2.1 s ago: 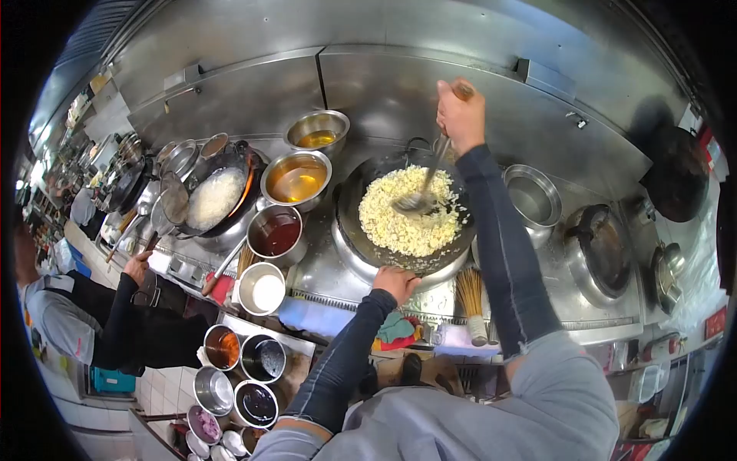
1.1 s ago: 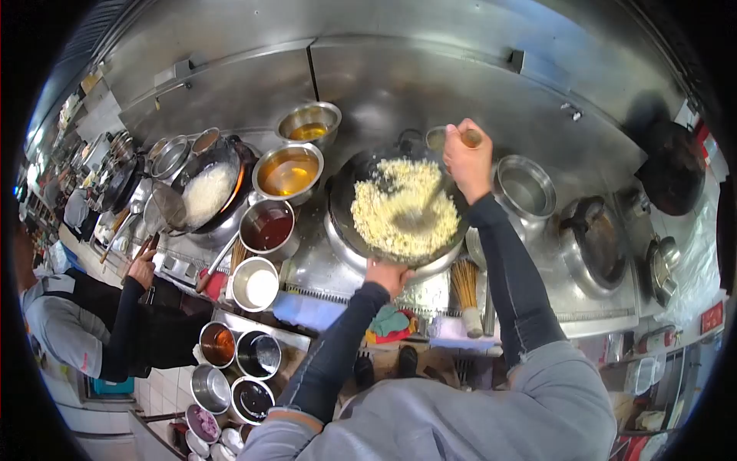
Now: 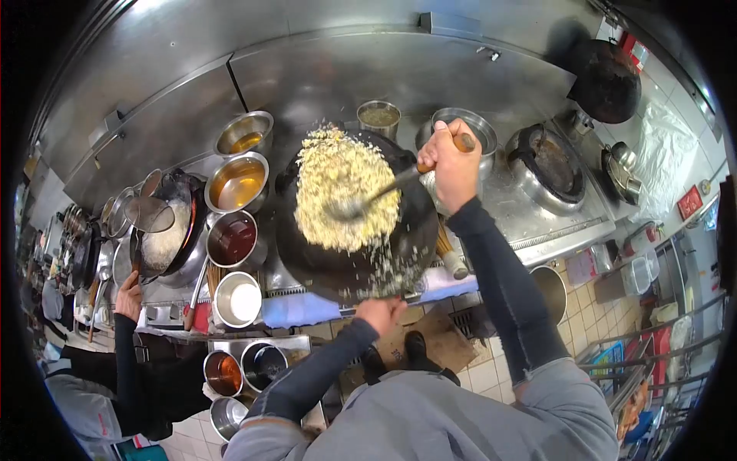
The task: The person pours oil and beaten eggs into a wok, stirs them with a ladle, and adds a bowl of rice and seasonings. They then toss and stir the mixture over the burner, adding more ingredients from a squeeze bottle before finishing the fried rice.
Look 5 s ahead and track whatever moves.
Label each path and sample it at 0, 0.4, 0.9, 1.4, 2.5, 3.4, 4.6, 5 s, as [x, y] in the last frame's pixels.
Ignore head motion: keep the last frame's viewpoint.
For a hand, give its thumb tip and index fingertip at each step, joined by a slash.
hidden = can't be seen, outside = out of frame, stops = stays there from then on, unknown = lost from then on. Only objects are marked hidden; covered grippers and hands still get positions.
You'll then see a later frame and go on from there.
large black wok: [357, 219] [355, 220] [352, 237] [359, 230] [354, 198] [357, 204] [346, 176] [347, 175]
long steel ladle with wooden handle: [389, 187] [386, 188] [403, 216] [416, 224] [383, 195] [398, 200] [387, 223] [429, 156]
egg fried rice: [346, 190] [344, 182] [336, 196] [334, 200] [345, 181] [346, 172] [341, 184] [345, 184]
left hand: [402, 295]/[395, 298] [405, 287]/[396, 291] [416, 295]/[406, 299] [412, 279]/[399, 285] [406, 271]/[396, 274] [408, 282]/[398, 286] [370, 235]/[365, 236] [369, 236]/[361, 240]
right hand: [442, 120]/[452, 142] [439, 132]/[446, 151] [465, 131]/[470, 152] [482, 135]/[487, 157] [450, 165]/[454, 179] [463, 173]/[466, 187] [434, 260]/[428, 237] [484, 176]/[471, 160]

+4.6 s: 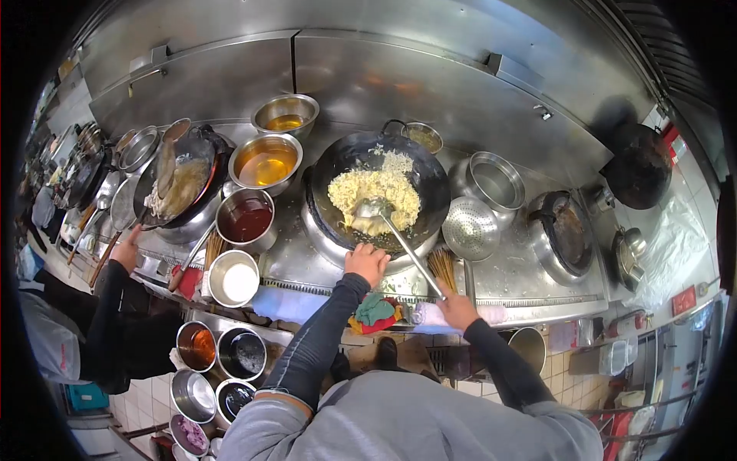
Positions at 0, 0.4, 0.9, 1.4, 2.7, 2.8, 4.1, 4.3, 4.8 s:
large black wok: [381, 192] [382, 191] [385, 191] [380, 194] [388, 193] [387, 196] [382, 221] [381, 230] [380, 195]
long steel ladle with wooden handle: [408, 250] [466, 198] [455, 210] [449, 196] [429, 213] [405, 217] [448, 287] [417, 247] [465, 211]
egg fried rice: [374, 198] [378, 199] [378, 198] [378, 199] [388, 208] [388, 204] [381, 229] [383, 191] [377, 200]
left hand: [387, 257]/[382, 256] [386, 258]/[376, 259] [388, 257]/[376, 258] [388, 258]/[377, 257] [391, 258]/[382, 260] [390, 258]/[382, 261] [415, 282]/[399, 286] [405, 310]/[394, 311] [382, 257]/[374, 256]
right hand: [441, 298]/[442, 275] [511, 233]/[504, 214] [488, 243]/[483, 223] [490, 235]/[483, 216] [450, 257]/[449, 242] [423, 260]/[424, 248] [505, 339]/[490, 311] [452, 314]/[446, 290] [507, 251]/[501, 232]

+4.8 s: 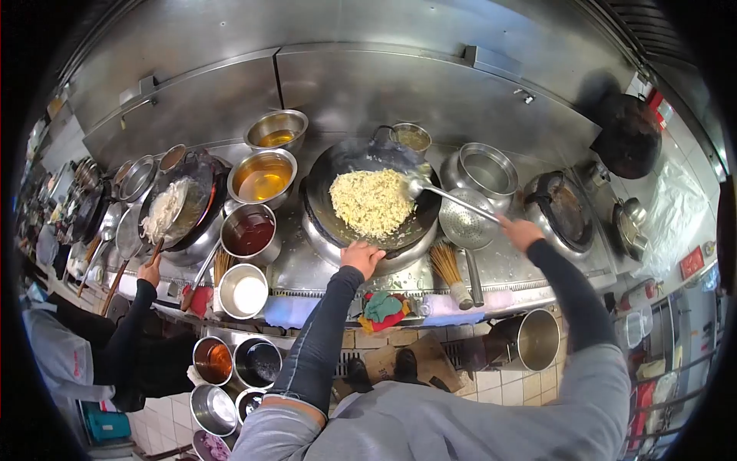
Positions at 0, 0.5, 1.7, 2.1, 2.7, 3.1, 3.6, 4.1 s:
large black wok: [374, 195] [381, 195] [378, 211] [379, 208] [377, 193] stops
long steel ladle with wooden handle: [458, 201] [433, 218] [442, 268] [421, 240] [400, 181] [406, 156] [398, 152] [415, 168]
egg fried rice: [372, 201] [381, 202] [379, 204] [377, 205] [382, 189] [389, 185] stops
left hand: [383, 254]/[375, 255] [395, 253]/[386, 254] [418, 279]/[406, 286] [416, 277]/[407, 281] [401, 254]/[394, 255] [399, 249]/[392, 251] [400, 255]/[391, 256] [401, 252]/[390, 256]
right hand: [504, 234]/[496, 216] [460, 258]/[457, 244] [498, 315]/[483, 291] [475, 282]/[460, 266] [431, 113]/[436, 125] [405, 90]/[409, 105] [399, 80]/[405, 90] [408, 99]/[416, 109]

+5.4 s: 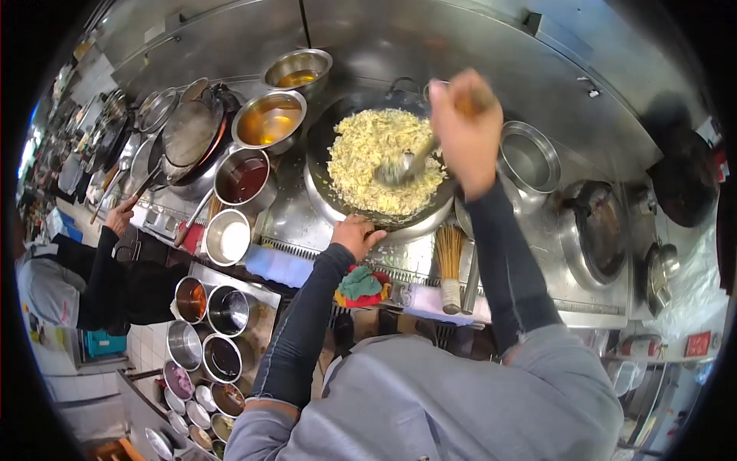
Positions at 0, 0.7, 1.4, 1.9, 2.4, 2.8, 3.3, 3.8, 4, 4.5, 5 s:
large black wok: [382, 161] [370, 214] [375, 197] [376, 210] [364, 218] [379, 167] stops
long steel ladle with wooden handle: [424, 152] [456, 261] [385, 217] [389, 241] [391, 267] [381, 216] [394, 227] [402, 218] [411, 221] [413, 168] [422, 157]
egg fried rice: [383, 161] [372, 204] [378, 173] [378, 172] [371, 170] [379, 160] [379, 160] [379, 160] [379, 160] [379, 160] [376, 168]
left hand: [385, 231]/[370, 231] [399, 286]/[387, 283] [389, 302]/[376, 301] [384, 329]/[381, 321] [384, 326]/[372, 319] [376, 327]/[377, 323] [322, 334]/[336, 344] [205, 291]/[229, 295] [273, 301]/[303, 315] [384, 244]/[380, 231] [395, 238]/[384, 236]
right hand: [428, 81]/[440, 98] [572, 191]/[571, 214] [459, 187]/[467, 209] [466, 219]/[472, 240] [473, 217]/[483, 240] [419, 268]/[427, 266] [442, 292]/[432, 274] [428, 290]/[430, 269] [438, 286]/[443, 263] [418, 205]/[414, 198] [453, 201]/[450, 179]

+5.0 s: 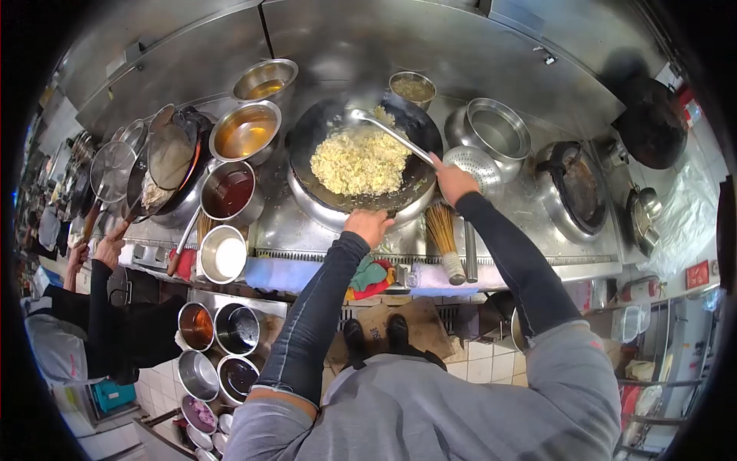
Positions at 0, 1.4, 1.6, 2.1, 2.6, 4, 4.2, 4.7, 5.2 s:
large black wok: [365, 153] [363, 198] [364, 162] [367, 199] [365, 171] [366, 172] [362, 184] [364, 166] [365, 192]
long steel ladle with wooden handle: [403, 141] [459, 282] [417, 228] [460, 289] [424, 238] [453, 250] [440, 257] [431, 251] [408, 191]
egg fried rice: [359, 160] [360, 185] [361, 177] [360, 194] [357, 152] [365, 165] [358, 194] [362, 170] [360, 136]
left hand: [392, 220]/[381, 220] [404, 273]/[394, 272] [404, 237]/[394, 241] [401, 282]/[390, 284] [399, 255]/[387, 257] [397, 244]/[387, 246] [403, 239]/[388, 242] [396, 242]/[384, 249] [402, 276]/[393, 276]
right hand: [440, 176]/[433, 156] [531, 341]/[516, 302] [465, 279]/[450, 247] [534, 344]/[509, 310] [466, 301]/[465, 267] [523, 326]/[512, 283] [510, 317]/[491, 283] [494, 315]/[482, 278] [454, 254]/[444, 225]

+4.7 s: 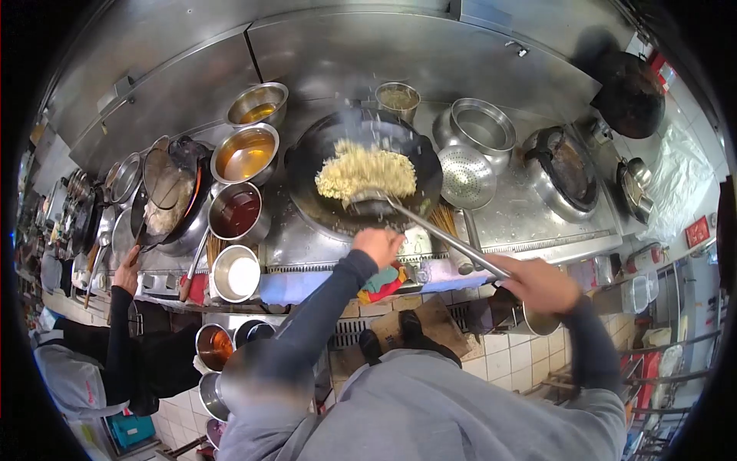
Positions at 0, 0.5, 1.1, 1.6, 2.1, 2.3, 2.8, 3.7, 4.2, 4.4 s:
large black wok: [364, 173] [367, 198] [361, 161] [360, 164] [366, 163] [368, 162] [371, 163] [372, 163] [365, 160] [362, 159]
long steel ladle with wooden handle: [440, 235] [411, 185] [412, 137] [426, 152] [403, 190] [421, 186] [409, 214] [427, 162] [402, 176] [396, 208]
egg fried rice: [365, 174] [358, 144] [362, 160] [362, 160] [365, 160] [368, 161] [368, 161] [370, 160] [368, 160] [364, 162]
left hand: [405, 237]/[394, 246] [414, 270]/[405, 272] [390, 218]/[382, 219] [388, 217]/[380, 218] [387, 218]/[378, 218] [386, 218]/[366, 215] [385, 218]/[364, 219] [385, 219]/[373, 220] [386, 218]/[379, 223] [390, 219]/[385, 219]
right hand: [507, 285]/[490, 252] [461, 237]/[448, 212] [456, 203]/[446, 183] [462, 186]/[456, 163] [428, 235]/[425, 226] [449, 233]/[444, 224] [445, 241]/[431, 240] [468, 198]/[458, 186] [430, 215]/[427, 202] [444, 245]/[440, 226]

